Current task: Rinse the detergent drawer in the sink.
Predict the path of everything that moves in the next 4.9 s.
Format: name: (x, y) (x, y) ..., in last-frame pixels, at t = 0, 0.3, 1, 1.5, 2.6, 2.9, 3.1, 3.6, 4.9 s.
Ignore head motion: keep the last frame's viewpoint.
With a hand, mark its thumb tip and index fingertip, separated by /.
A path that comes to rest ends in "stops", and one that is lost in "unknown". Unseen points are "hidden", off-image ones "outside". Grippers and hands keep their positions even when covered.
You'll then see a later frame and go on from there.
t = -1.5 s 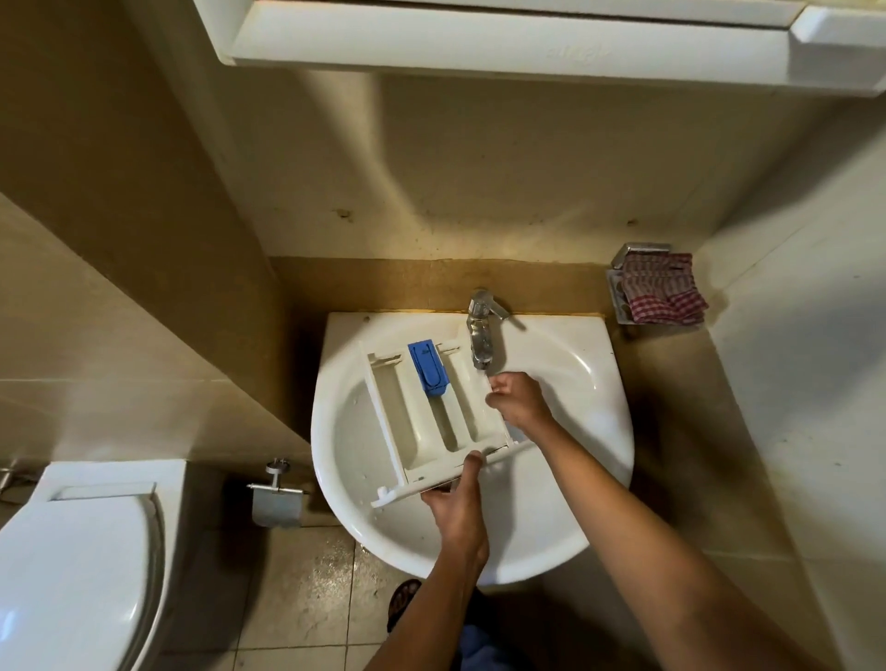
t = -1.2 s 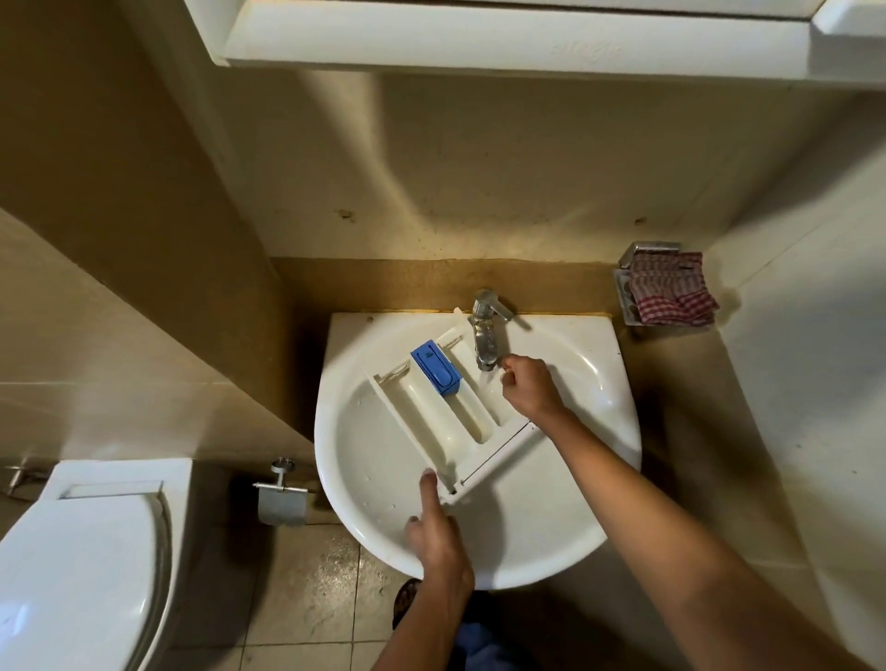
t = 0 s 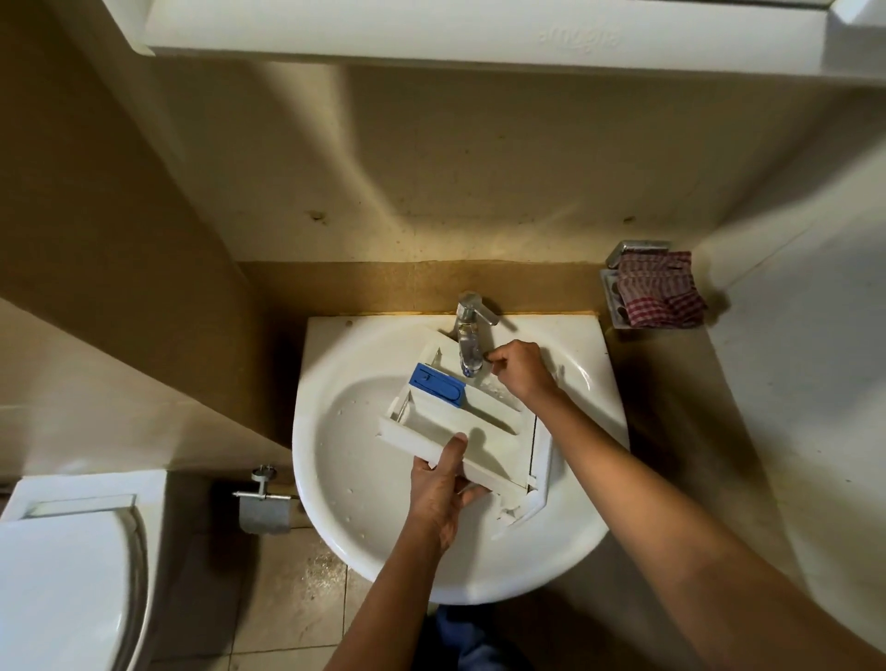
white detergent drawer with blue insert: (471, 422) (475, 412) (463, 407) (455, 422) (438, 435) (430, 436) (430, 432) (442, 439) (451, 485)
left hand: (467, 439)/(454, 434) (477, 421)/(467, 433) (460, 410)/(465, 429) (456, 444)/(448, 446) (429, 476)/(422, 463) (414, 475)/(410, 458) (416, 466)/(412, 452) (412, 462)/(408, 451) (400, 458)/(416, 481)
right hand: (500, 366)/(489, 358) (511, 359)/(487, 345) (497, 357)/(484, 356) (498, 373)/(482, 356) (440, 452)/(437, 434) (457, 448)/(462, 447) (453, 442)/(445, 434) (445, 458)/(448, 445) (477, 461)/(454, 448)

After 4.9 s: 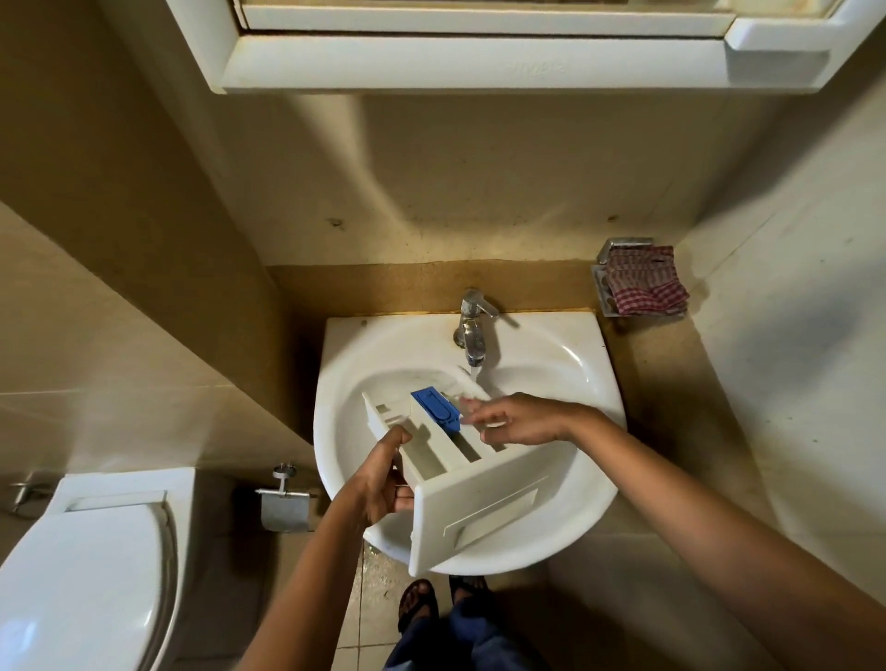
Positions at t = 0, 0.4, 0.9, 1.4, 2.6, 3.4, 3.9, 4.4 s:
white detergent drawer with blue insert: (457, 463) (474, 470) (443, 429) (457, 418) (450, 439) (449, 426) (437, 397) (436, 391)
left hand: (411, 440)/(425, 461) (417, 426)/(442, 450) (432, 461)/(437, 453) (459, 457)/(452, 442) (414, 452)/(396, 447) (457, 420)/(400, 426) (446, 413)/(393, 409) (440, 410)/(391, 404)
right hand: (480, 440)/(459, 430) (485, 423)/(523, 416) (526, 414)/(506, 414) (515, 431)/(514, 403) (517, 441)/(499, 411) (489, 419)/(467, 404) (463, 382)/(452, 381) (471, 391)/(456, 377)

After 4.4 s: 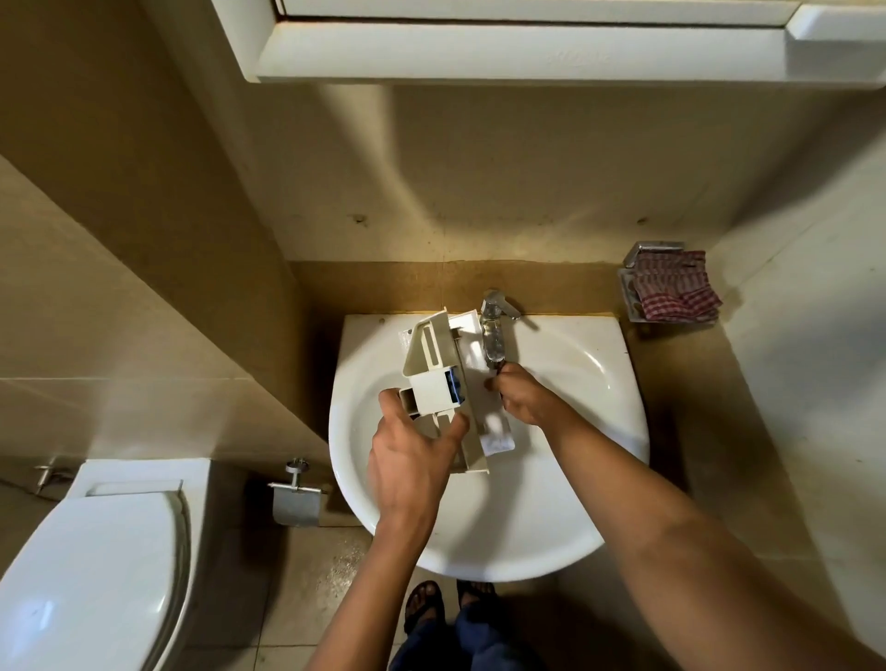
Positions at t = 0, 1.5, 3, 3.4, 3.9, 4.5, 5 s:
white detergent drawer with blue insert: (454, 392) (431, 433) (454, 416) (421, 413) (418, 412) (460, 409) (468, 404)
left hand: (460, 411)/(410, 403) (366, 446)/(381, 442) (411, 455)/(377, 378) (406, 447)/(405, 430) (422, 457)/(406, 445) (466, 452)/(448, 433) (476, 445)/(459, 425)
right hand: (488, 393)/(474, 379) (479, 403)/(476, 407) (491, 373)/(422, 344) (436, 339)/(396, 301) (506, 399)/(500, 396) (538, 398)/(549, 394) (525, 401)/(516, 400)

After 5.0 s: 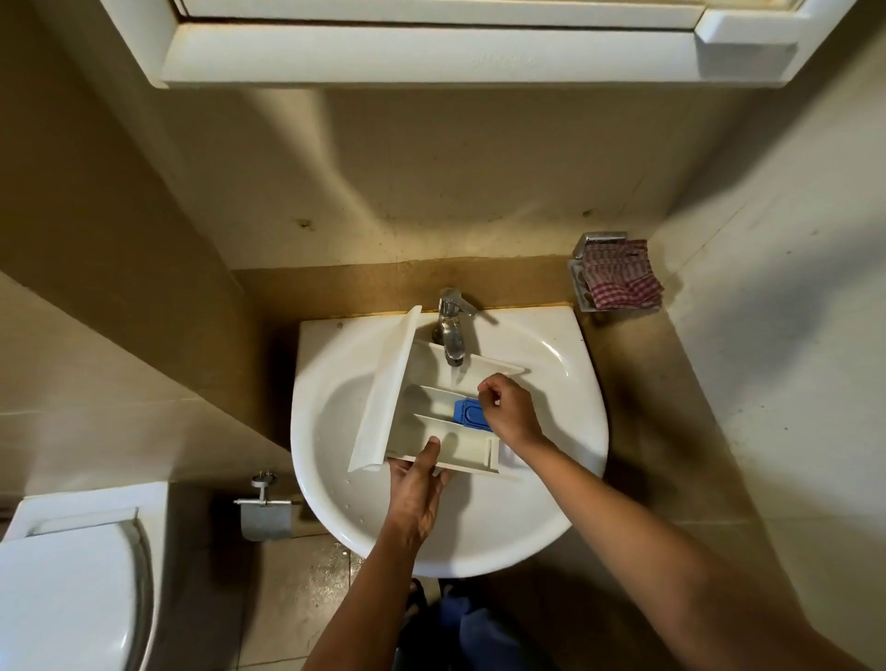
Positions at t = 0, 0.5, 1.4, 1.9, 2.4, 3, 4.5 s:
white detergent drawer with blue insert: (432, 404) (437, 387) (458, 404) (445, 388) (444, 418) (437, 423) (394, 419)
left hand: (442, 444)/(424, 426) (459, 405)/(427, 405) (471, 378)/(449, 417) (454, 401)/(430, 418) (459, 454)/(450, 441) (454, 463)/(448, 452) (378, 463)/(388, 453)
right hand: (488, 396)/(479, 396) (483, 369)/(475, 374) (482, 372)/(471, 380) (477, 358)/(472, 355) (484, 366)/(486, 359) (474, 380)/(481, 372) (399, 389)/(398, 394)

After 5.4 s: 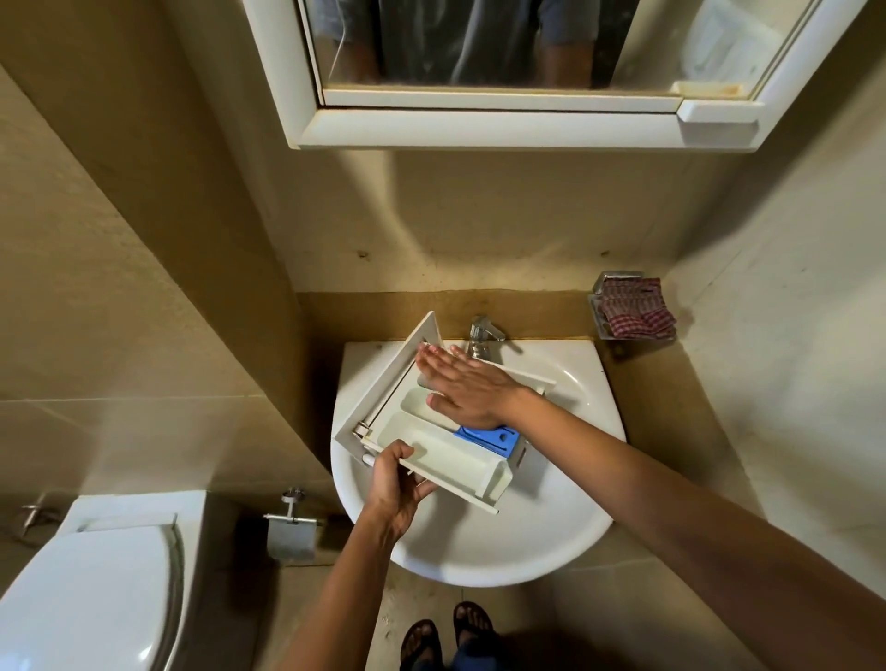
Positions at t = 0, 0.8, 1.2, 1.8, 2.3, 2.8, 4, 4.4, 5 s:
white detergent drawer with blue insert: (436, 419) (435, 424) (436, 427) (426, 413) (433, 405) (422, 404) (453, 450) (456, 452) (452, 464)
left hand: (415, 456)/(423, 438) (411, 453)/(421, 441) (409, 451)/(417, 437) (383, 416)/(405, 416) (387, 409)/(413, 410) (383, 407)/(397, 410) (427, 463)/(428, 452) (427, 466)/(437, 452) (432, 455)/(446, 454)
right hand: (428, 393)/(421, 352) (426, 389)/(423, 372) (421, 390)/(439, 355) (429, 445)/(409, 419) (448, 431)/(435, 411) (440, 448)/(422, 408) (506, 370)/(495, 381) (489, 399)/(484, 388) (486, 438)/(471, 416)

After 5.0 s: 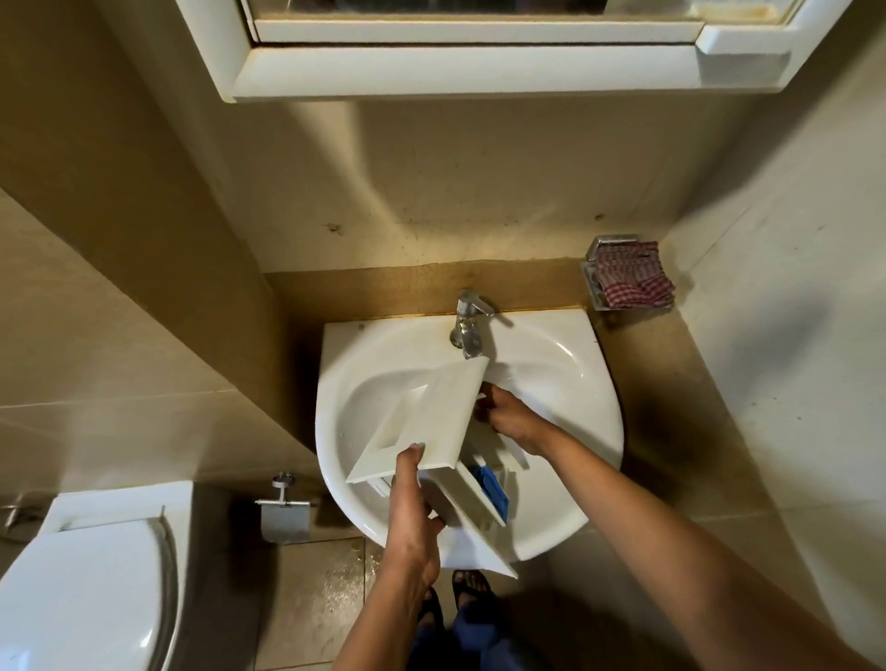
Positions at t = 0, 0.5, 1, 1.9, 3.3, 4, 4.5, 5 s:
white detergent drawer with blue insert: (443, 450) (412, 421) (438, 416) (442, 432) (444, 431) (452, 438) (440, 423) (439, 426)
left hand: (421, 445)/(436, 443) (437, 405)/(430, 433) (482, 415)/(450, 407) (448, 388)/(432, 377) (436, 375)/(426, 392) (430, 395)/(435, 415) (415, 413)/(415, 414) (429, 448)/(421, 431)
right hand: (478, 418)/(461, 396) (466, 410)/(452, 411) (482, 381)/(471, 385) (461, 366)/(455, 376) (489, 386)/(477, 378) (497, 380)/(483, 373) (506, 394)/(506, 405) (481, 390)/(467, 387)

